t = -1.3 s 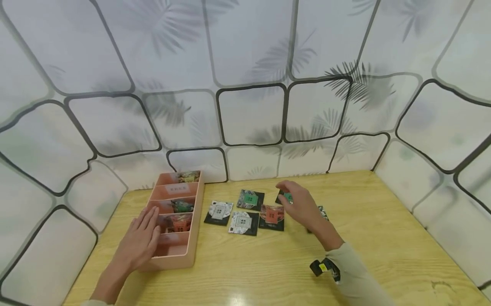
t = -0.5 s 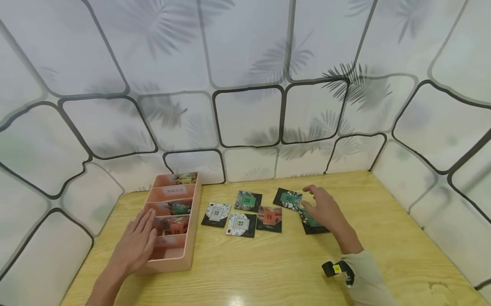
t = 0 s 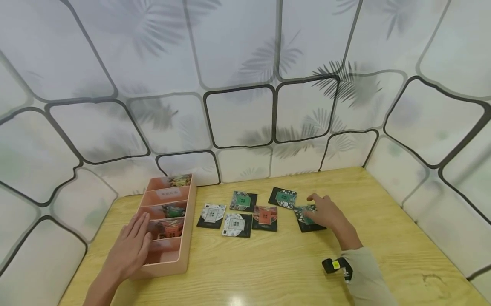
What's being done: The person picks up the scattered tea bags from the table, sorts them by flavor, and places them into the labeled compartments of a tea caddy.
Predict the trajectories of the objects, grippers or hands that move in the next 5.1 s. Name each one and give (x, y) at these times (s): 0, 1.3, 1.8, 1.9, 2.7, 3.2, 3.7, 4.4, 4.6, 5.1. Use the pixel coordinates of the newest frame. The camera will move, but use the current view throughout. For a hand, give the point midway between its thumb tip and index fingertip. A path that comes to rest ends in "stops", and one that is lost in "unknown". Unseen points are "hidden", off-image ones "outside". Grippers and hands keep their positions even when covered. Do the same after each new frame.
dark green and black tea bag: (308, 218) (308, 212) (305, 207) (304, 206) (289, 198) (275, 192) (257, 190) (234, 189) (228, 190) (210, 187)
right hand: (305, 206) (305, 207) (302, 203) (302, 202) (290, 196) (277, 191) (259, 189) (235, 188) (230, 189) (215, 184)

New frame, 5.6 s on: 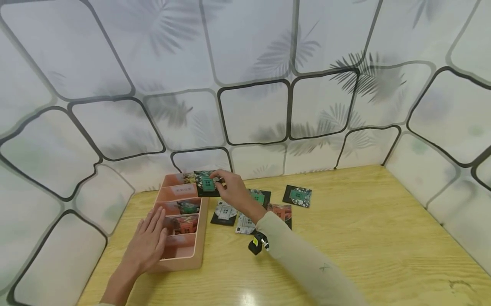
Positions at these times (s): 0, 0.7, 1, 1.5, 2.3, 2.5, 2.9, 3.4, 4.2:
dark green and black tea bag: (207, 184) (190, 180) (189, 180) (185, 185) (192, 191) stops
right hand: (212, 181) (196, 177) (195, 177) (192, 182) (203, 184) (208, 185) (224, 186) (237, 194) (246, 216)

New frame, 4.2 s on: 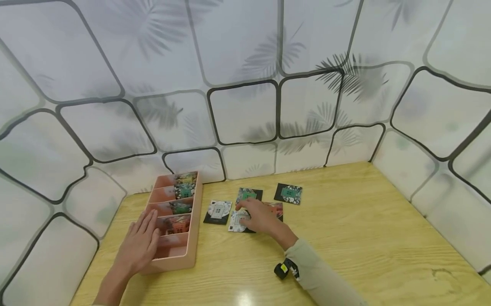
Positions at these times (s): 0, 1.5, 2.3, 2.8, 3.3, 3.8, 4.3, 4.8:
white and black tea bag: (242, 221) (242, 217) (231, 205) (220, 207) (206, 210) (195, 212) (182, 215) (172, 222)
right hand: (238, 214) (240, 214) (231, 205) (219, 206) (208, 209) (199, 211) (188, 214) (178, 220)

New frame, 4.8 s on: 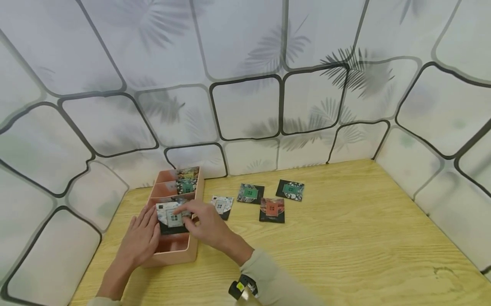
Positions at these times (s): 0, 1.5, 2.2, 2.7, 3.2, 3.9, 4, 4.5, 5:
white and black tea bag: (173, 218) (170, 235) (175, 241) stops
right hand: (180, 216) (175, 233) (181, 228) (200, 213) (225, 204) (258, 183) (262, 182) (276, 181) (286, 183)

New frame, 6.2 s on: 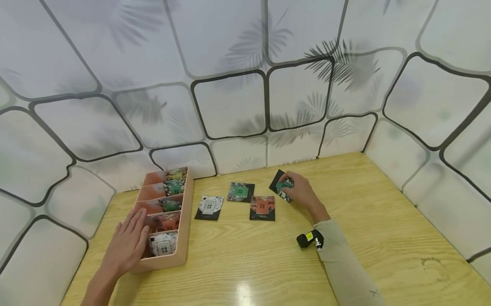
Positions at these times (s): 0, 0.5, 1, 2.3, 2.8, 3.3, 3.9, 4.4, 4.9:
dark green and black tea bag: (283, 185) (279, 179) (279, 178) (264, 182) (257, 187) (255, 188) (255, 190) (252, 193) (234, 195)
right hand: (281, 185) (279, 179) (276, 177) (267, 176) (260, 182) (258, 184) (255, 185) (250, 187) (234, 189)

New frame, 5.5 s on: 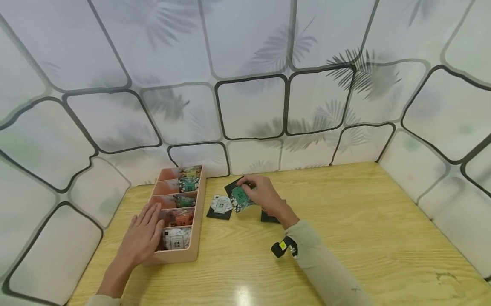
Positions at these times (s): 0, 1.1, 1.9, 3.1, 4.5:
dark green and black tea bag: (240, 194) (199, 172) (183, 175) (189, 186) (189, 186)
right hand: (239, 186) (203, 165) (186, 167) (204, 181) (247, 195)

